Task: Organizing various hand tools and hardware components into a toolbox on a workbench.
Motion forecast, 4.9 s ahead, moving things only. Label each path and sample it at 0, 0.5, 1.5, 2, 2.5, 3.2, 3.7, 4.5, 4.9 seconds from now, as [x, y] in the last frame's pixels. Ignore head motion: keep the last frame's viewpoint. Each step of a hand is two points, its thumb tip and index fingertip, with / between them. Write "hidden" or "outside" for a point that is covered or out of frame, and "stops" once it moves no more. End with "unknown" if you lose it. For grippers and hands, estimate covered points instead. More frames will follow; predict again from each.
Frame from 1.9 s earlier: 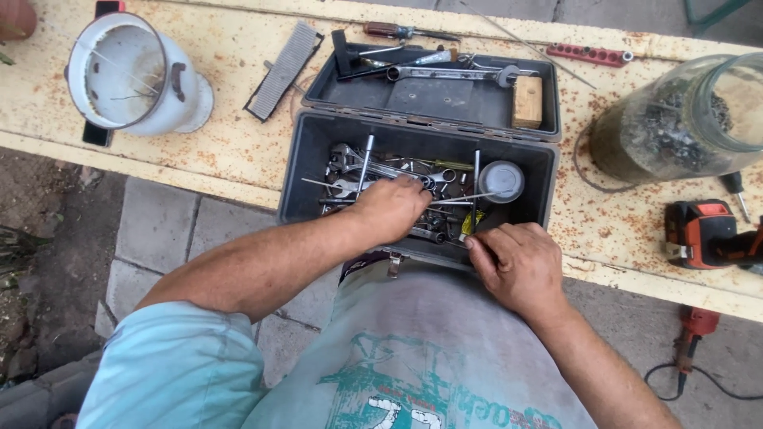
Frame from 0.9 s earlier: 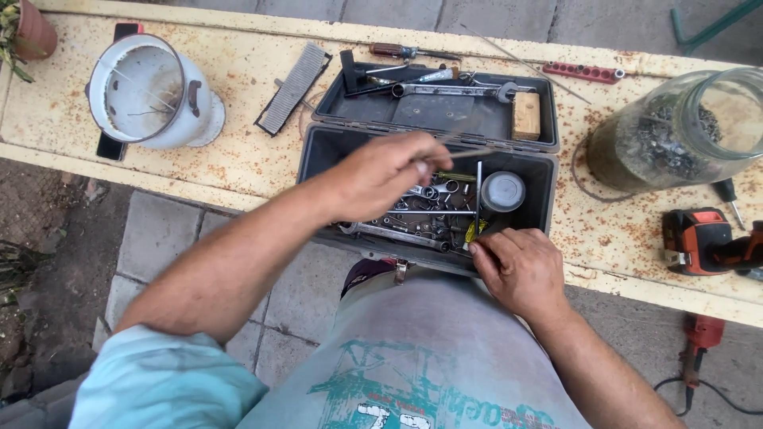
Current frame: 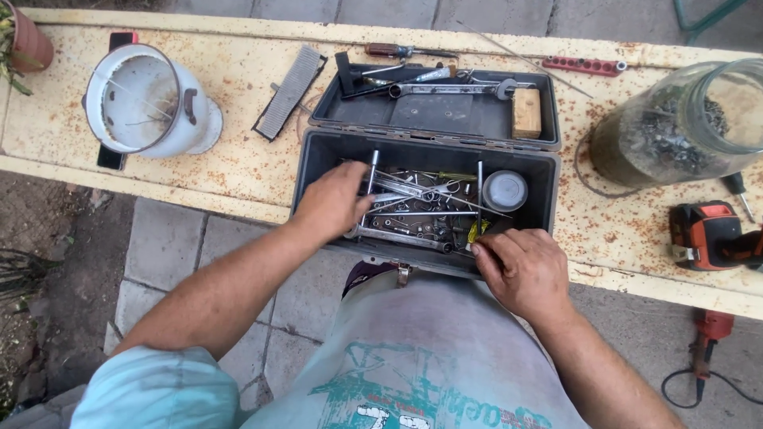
thin metal rod: [531, 64] [531, 64] [531, 64] [534, 64] [478, 110] [384, 186] hidden hidden hidden
chrome T-handle socket wrench: [371, 181] [388, 181] hidden hidden hidden hidden hidden hidden hidden
red bit holder: [583, 66] [583, 66] [583, 66] [583, 66] [583, 66] [583, 66] [581, 63] [581, 38] [460, 195]
left hand: [375, 204]/[374, 181] [388, 184]/[401, 174] [501, 84]/[511, 72] [452, 48]/[478, 32] [441, 34]/[458, 29] [369, 178]/[371, 168] [552, 60]/[552, 50] [555, 26]/[559, 25] [424, 177]/[424, 178]
right hand: [476, 246]/[481, 244] [476, 248]/[481, 246] [482, 245]/[486, 243] [481, 236]/[490, 237] [481, 230]/[489, 228] [581, 241]/[595, 234] [577, 240]/[597, 232] [580, 243]/[593, 232] [575, 245]/[588, 233]

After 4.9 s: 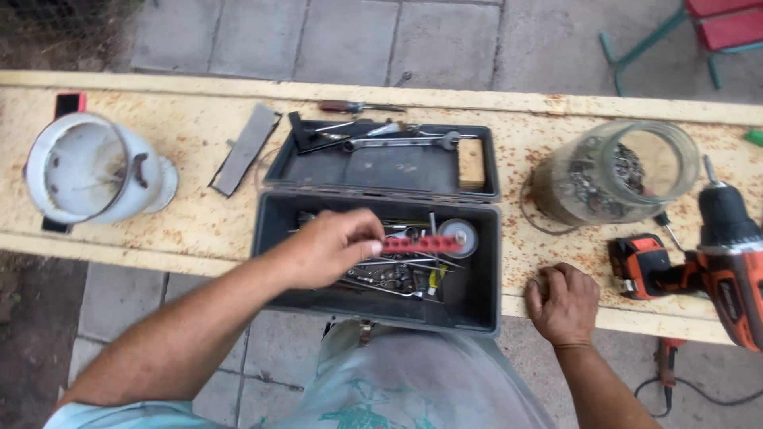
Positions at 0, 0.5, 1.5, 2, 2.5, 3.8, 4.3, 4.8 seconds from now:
red bit holder: [420, 244] [380, 284] stops
bunch of paintbrushes and a black tool: [343, 135] [343, 135] [352, 130] [340, 110] [347, 265] [356, 276] stops
brown-handled screwdriver: [356, 106] [356, 106] [356, 106] [356, 106] [356, 106] [353, 109] [352, 102] [374, 247]
left hand: [378, 243]/[379, 242] [318, 263]/[326, 246] [325, 142]/[339, 124] [319, 128]/[312, 127] [340, 264]/[358, 238] [325, 114]/[326, 109] [334, 113]/[327, 110] [339, 242]/[340, 237]
right hand: [531, 284]/[542, 272] [530, 270]/[544, 270] stops

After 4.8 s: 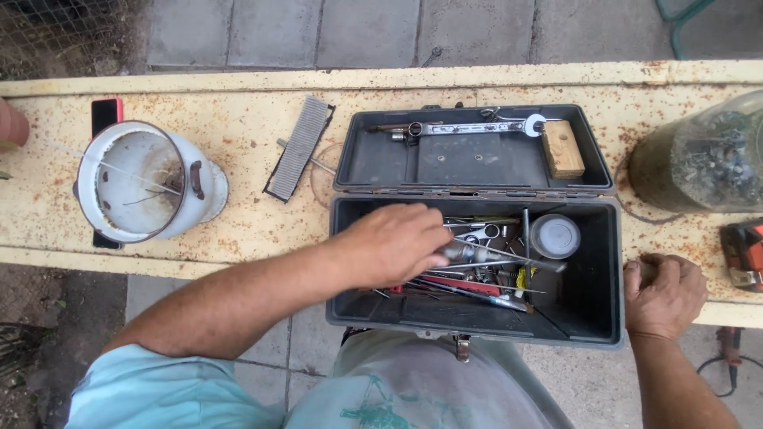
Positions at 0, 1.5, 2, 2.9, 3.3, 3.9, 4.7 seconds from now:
brown-handled screwdriver: [465, 251] [442, 255] stops
large combination wrench: [477, 127] [454, 176] [431, 269] [482, 278] stops
bunch of small wrenches: [504, 116] [504, 116] [504, 116] [522, 119] [521, 101] [500, 82] [485, 278]
left hand: [444, 255]/[438, 246] [404, 180]/[410, 192] [400, 273]/[411, 268] [516, 134]/[518, 107] [509, 109]/[502, 108] [491, 105]/[492, 115] [493, 287]/[504, 257]

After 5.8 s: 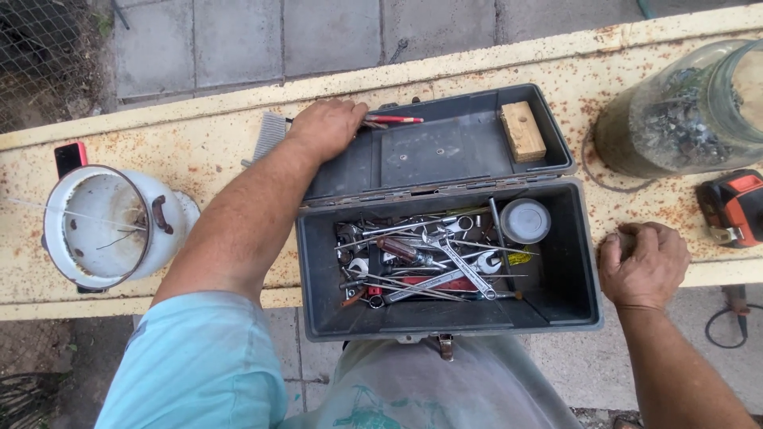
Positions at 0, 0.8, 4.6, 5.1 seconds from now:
bunch with red pencil and thin tools: [376, 119] [439, 276] [446, 285] [446, 285]
grey ribbed rectangular strip: [269, 138] [269, 138] [259, 161] [282, 147]
left hand: [353, 124]/[357, 120] [413, 284]/[413, 278] [243, 237]/[223, 218] [262, 204]/[239, 180]
right hand: [614, 238]/[623, 232] [611, 237]/[622, 229] outside unknown

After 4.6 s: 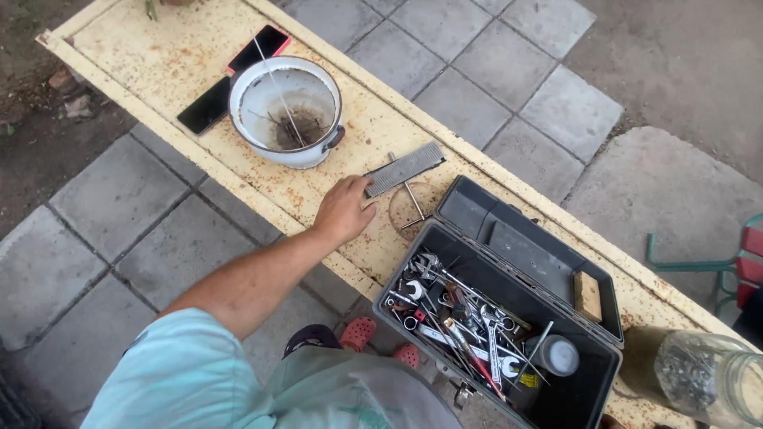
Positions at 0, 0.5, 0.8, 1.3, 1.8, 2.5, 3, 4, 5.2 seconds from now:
grey ribbed rectangular strip: [401, 169] [409, 172] [390, 161] [459, 224] [480, 309] stops
chrome T-handle socket wrench: [410, 194] [410, 194] [410, 194] [410, 194] [413, 194] [402, 190] [398, 160] [474, 313] [474, 313]
wooden block: [588, 296] [588, 296] [588, 296] [588, 296] [588, 296] [588, 296] [588, 296] [588, 296] [626, 304]
left hand: [375, 209]/[371, 186] [391, 198]/[390, 170] [387, 197]/[377, 173] [440, 248]/[451, 211] [442, 204]/[442, 191] [430, 211]/[429, 213] [419, 200]/[409, 199] [580, 317]/[588, 303] [636, 313]/[618, 276]

